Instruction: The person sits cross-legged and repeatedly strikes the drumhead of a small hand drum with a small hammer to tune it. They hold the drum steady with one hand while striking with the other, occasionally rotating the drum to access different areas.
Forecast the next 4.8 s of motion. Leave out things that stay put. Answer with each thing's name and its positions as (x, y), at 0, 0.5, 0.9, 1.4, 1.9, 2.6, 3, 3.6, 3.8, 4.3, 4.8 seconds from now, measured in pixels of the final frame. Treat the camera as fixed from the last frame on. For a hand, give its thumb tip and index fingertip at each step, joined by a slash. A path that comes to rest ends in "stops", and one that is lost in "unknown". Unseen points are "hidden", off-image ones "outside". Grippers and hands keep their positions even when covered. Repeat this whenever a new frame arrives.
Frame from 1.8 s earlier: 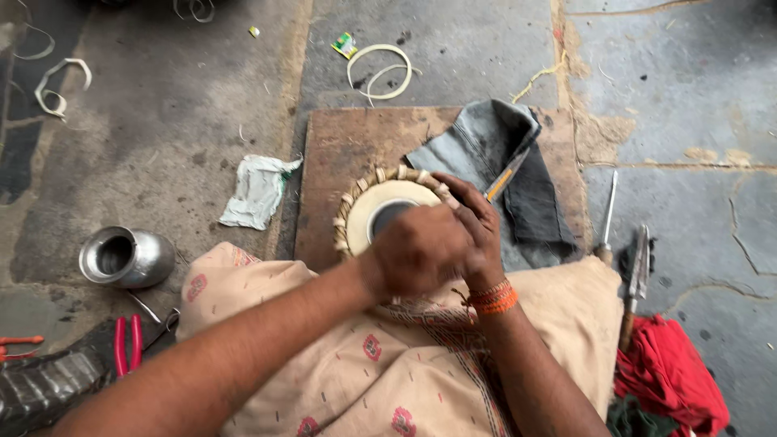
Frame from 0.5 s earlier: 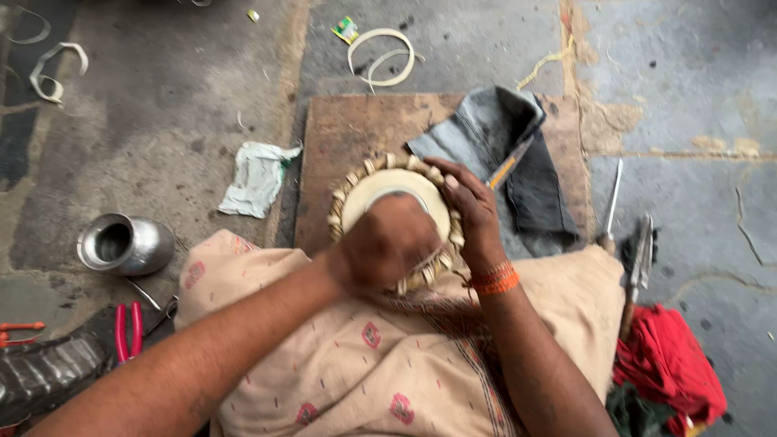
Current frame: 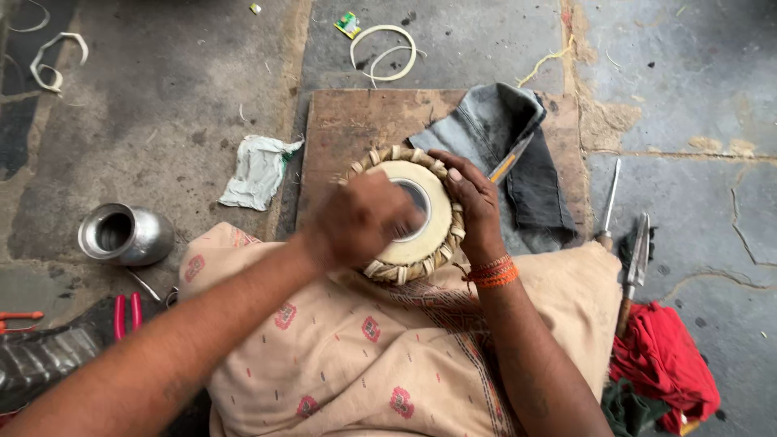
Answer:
left hand: (422, 218)/(395, 216) (417, 197)/(389, 197) (425, 212)/(396, 214) (420, 185)/(414, 183) (442, 180)/(436, 181) (441, 178)/(413, 179) (450, 194)/(431, 193) (446, 184)/(424, 181) (449, 197)/(426, 195) (416, 213)/(401, 218) (415, 217)/(396, 220)

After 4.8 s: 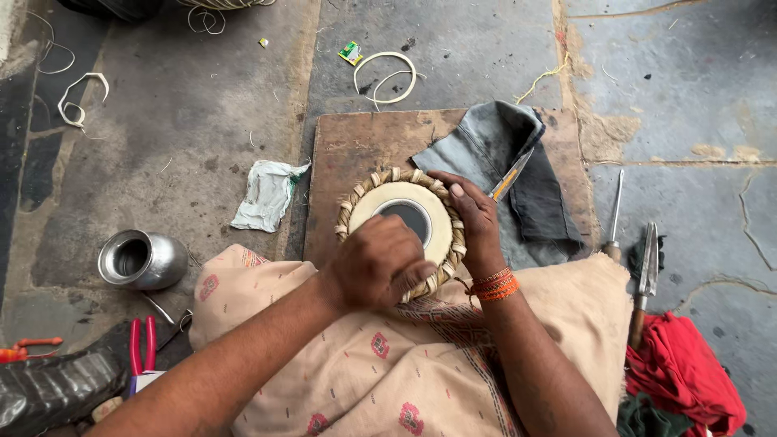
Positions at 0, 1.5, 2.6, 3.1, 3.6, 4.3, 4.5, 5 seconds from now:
left hand: (420, 236)/(402, 240) (439, 213)/(422, 215) (449, 193)/(428, 190) (440, 182)/(419, 188) (453, 196)/(433, 201) (446, 191)/(423, 199) (427, 192)/(413, 197) (431, 179)/(418, 174)
right hand: (456, 190)/(433, 176) (455, 193)/(432, 178) (458, 193)/(436, 178) (456, 193)/(436, 177) (455, 193)/(435, 175) (455, 188)/(436, 175) (456, 192)/(434, 177) (448, 198)/(450, 171)

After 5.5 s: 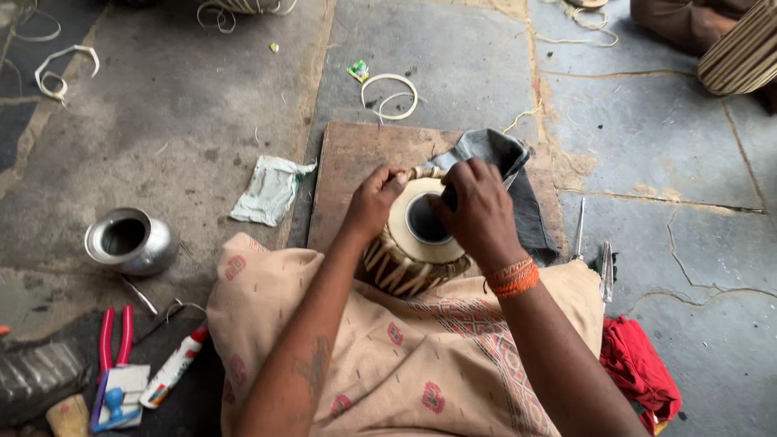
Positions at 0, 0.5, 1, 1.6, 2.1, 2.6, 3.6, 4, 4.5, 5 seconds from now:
small tabla drum with laced rim: (422, 231) (434, 230) (428, 241) (434, 250) (430, 246) (429, 247) (432, 243) stops
small black stone: (448, 198) (433, 232) (451, 195) (448, 206) hidden hidden (442, 225) (430, 275) (466, 194) (435, 278)
left hand: (406, 172)/(410, 169) (404, 184)/(400, 179) (434, 180)/(444, 183) (430, 182)/(438, 188) (426, 181)/(435, 188) (424, 179)/(434, 186) (409, 184)/(396, 184) (420, 187)/(424, 181) stops
right hand: (429, 207)/(448, 195) (423, 221)/(439, 206) (424, 219)/(429, 203) (422, 230)/(423, 218) (427, 239)/(424, 227) (430, 229)/(429, 222) (424, 223)/(427, 204) (422, 243)/(427, 233) (437, 225)/(435, 215) (430, 247)/(434, 235)

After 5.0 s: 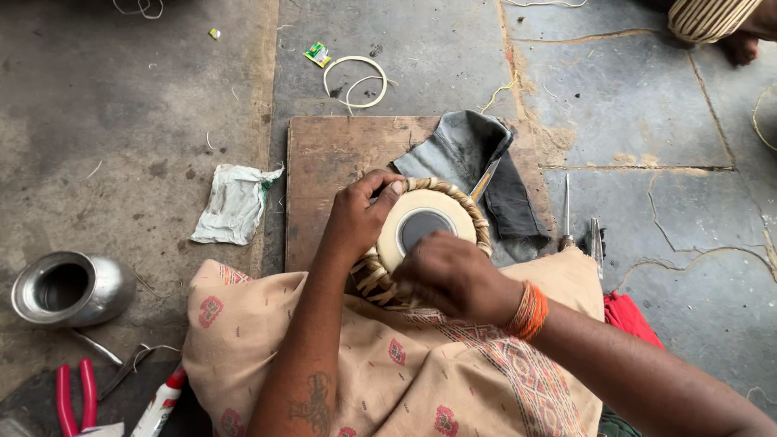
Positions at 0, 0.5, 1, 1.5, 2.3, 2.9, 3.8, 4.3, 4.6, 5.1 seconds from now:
small black stone: (427, 288) (455, 191) (412, 277) (442, 186) hidden hidden (408, 184) (408, 187) stops
left hand: (398, 185)/(398, 181) (405, 194)/(401, 180) outside (377, 176)/(386, 171) (385, 186)/(396, 191) (387, 181)/(400, 185) stops
right hand: (418, 254)/(421, 240) (427, 224)/(426, 208) (405, 254)/(406, 240) (409, 211)/(413, 193) (412, 260)/(388, 231) (412, 224)/(395, 206) (389, 215)/(377, 206) (389, 239)/(381, 233) (386, 245)/(377, 236) (394, 224)/(383, 214)

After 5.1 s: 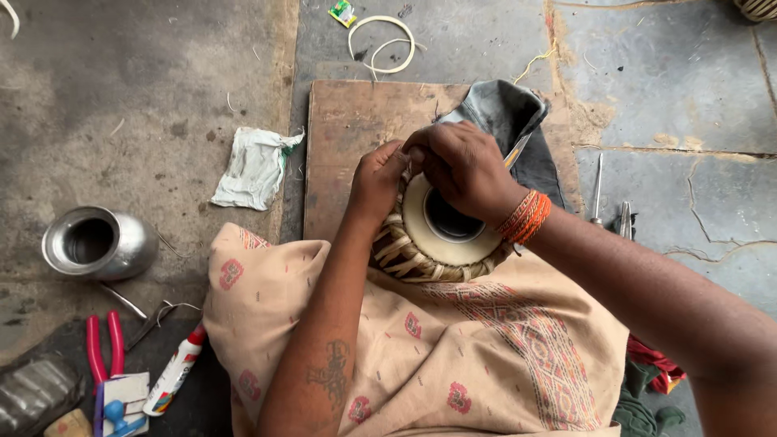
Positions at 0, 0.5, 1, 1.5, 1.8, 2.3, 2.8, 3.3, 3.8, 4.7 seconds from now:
small black stone: (437, 161) (464, 168) (493, 175) (480, 172) (473, 171) (462, 168) (455, 161) (448, 155) hidden hidden
left hand: (410, 147)/(421, 155) (410, 153)/(396, 142) (421, 156)/(428, 141) (417, 158)/(424, 142) (416, 157)/(423, 143) (410, 150)/(418, 146) (395, 148)/(414, 149) (397, 144)/(404, 151) stops
right hand: (421, 195)/(409, 183) (428, 214)/(431, 207) (454, 192)/(455, 187) (446, 232)/(444, 219) (449, 217)/(448, 204) (438, 195)/(431, 181) (413, 205)/(404, 195) (418, 181)/(422, 173) (417, 211)/(428, 205) (410, 196)/(404, 185)

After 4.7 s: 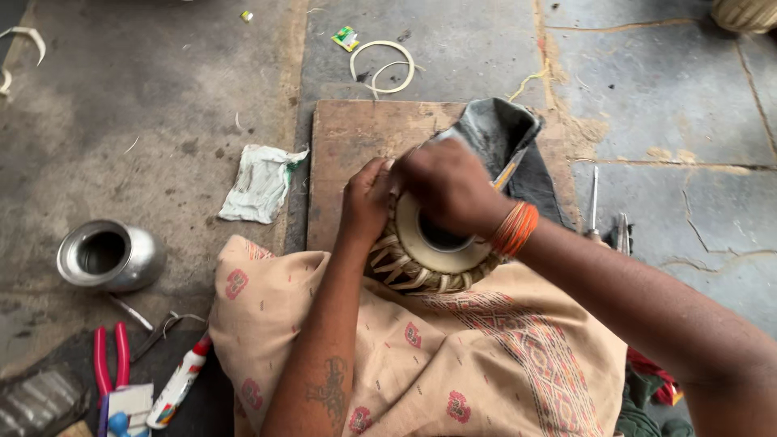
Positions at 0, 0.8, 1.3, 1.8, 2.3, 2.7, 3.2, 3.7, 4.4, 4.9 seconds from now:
small tabla drum with laced rim: (438, 227) (445, 227) (437, 223) (456, 232) (468, 220) (469, 228) (468, 227) (463, 223) (467, 230) (463, 237)
small black stone: hidden hidden (475, 174) (478, 159) (481, 145) (478, 161) (469, 185) (490, 164) hidden hidden
left hand: (393, 162)/(403, 166) (403, 166)/(404, 168) (398, 170)/(379, 185) (423, 178)/(424, 174) (430, 146)/(429, 163) (434, 150)/(430, 171) (412, 167)/(411, 187) (478, 293)/(420, 204) (472, 299)/(417, 213) (468, 302)/(412, 213)
right hand: (409, 210)/(403, 200) (428, 222)/(427, 212) (446, 188)/(444, 173) (448, 225)/(439, 210) (462, 149)/(467, 147) (463, 145)/(464, 145) (455, 170)/(459, 169) (453, 188)/(457, 180) (473, 233)/(468, 228) (468, 199)/(464, 190)

